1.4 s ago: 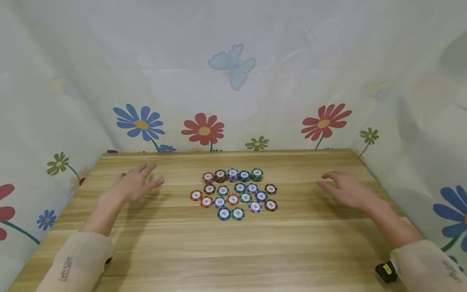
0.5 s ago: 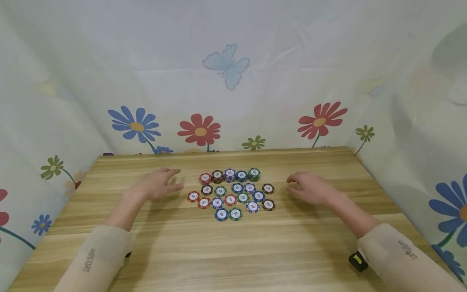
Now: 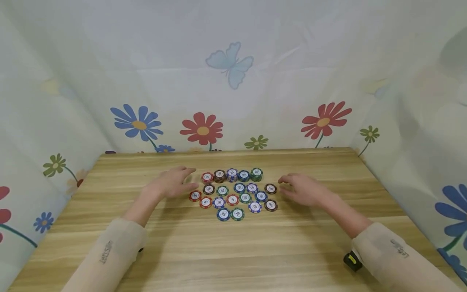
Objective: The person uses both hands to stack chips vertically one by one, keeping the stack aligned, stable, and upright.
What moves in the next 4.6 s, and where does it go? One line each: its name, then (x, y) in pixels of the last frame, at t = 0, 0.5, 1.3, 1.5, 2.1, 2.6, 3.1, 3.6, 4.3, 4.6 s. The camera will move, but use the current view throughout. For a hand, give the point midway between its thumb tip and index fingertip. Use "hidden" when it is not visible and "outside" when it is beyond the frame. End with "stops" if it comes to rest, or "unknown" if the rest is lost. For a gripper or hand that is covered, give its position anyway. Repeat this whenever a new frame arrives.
brown poker chip: (271, 189) (271, 189) (271, 189) (271, 189) (270, 188) (271, 188) (271, 188) (270, 182) (255, 177) (249, 176)
left hand: (202, 176) (210, 173) (218, 172) (221, 173) stops
right hand: (281, 186) (277, 186) (275, 188) (275, 188) (274, 188) (273, 188) (275, 189) (273, 184) (257, 177) (252, 177)

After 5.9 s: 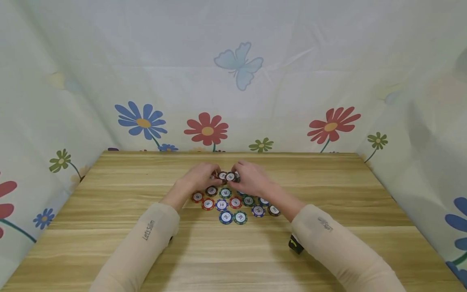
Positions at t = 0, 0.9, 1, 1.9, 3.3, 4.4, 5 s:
brown poker chip: (274, 210) (274, 210) (274, 210) (274, 210) (274, 210) (277, 206) (278, 200)
right hand: (235, 177) (229, 175) (229, 175) (231, 176) (267, 186) (281, 200) (281, 197)

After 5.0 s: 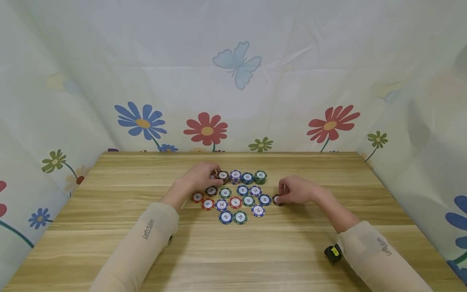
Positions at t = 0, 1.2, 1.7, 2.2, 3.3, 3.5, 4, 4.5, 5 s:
brown poker chip: (278, 200) (274, 188) (274, 188) (266, 179) (241, 174) (238, 173) (230, 174) (226, 174) (224, 174)
right hand: (281, 197) (277, 189) (277, 189) (268, 182) (245, 175) (242, 174) (236, 174) (231, 174) (229, 174)

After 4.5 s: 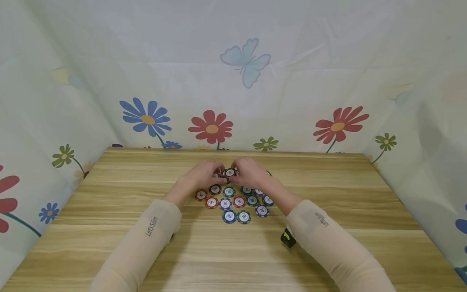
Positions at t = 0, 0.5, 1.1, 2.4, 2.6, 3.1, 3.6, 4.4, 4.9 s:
purple poker chip: (262, 211) (262, 211) (262, 211) (262, 211) (262, 211) (265, 214) (269, 215) stops
left hand: (230, 177) (230, 176) (230, 177) (234, 176) (237, 173) (243, 175) stops
right hand: (235, 173) (233, 173) (233, 174) (266, 199) (268, 204) (272, 206) (276, 208) (277, 213) (279, 213)

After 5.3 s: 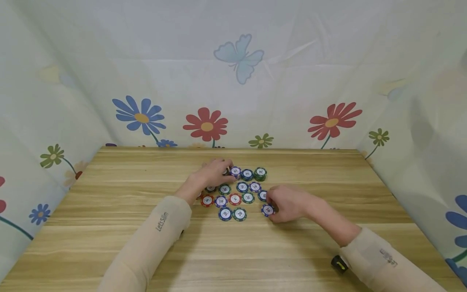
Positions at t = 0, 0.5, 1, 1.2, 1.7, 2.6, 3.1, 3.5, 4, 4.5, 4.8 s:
purple poker chip: (268, 210) (267, 206) (257, 188) (255, 182) (247, 175) (239, 171) stops
right hand: (273, 210) (272, 205) (261, 189) (259, 184) (251, 177) (244, 172) (245, 172) (243, 171) (243, 171) (259, 183) (269, 189)

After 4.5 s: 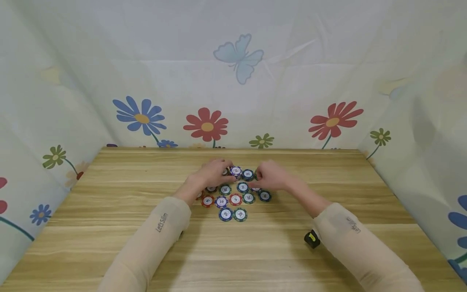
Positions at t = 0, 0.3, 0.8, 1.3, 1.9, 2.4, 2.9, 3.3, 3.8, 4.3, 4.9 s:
blue poker chip: (265, 195) (265, 196) (268, 195) (270, 194) (270, 194) (270, 195) (266, 180) (263, 174) (254, 172) (249, 172) (248, 173)
right hand: (259, 183) (270, 189) (275, 190) (278, 191) (274, 193) (273, 193) (270, 181) (266, 175) (258, 173) (253, 174) (253, 174)

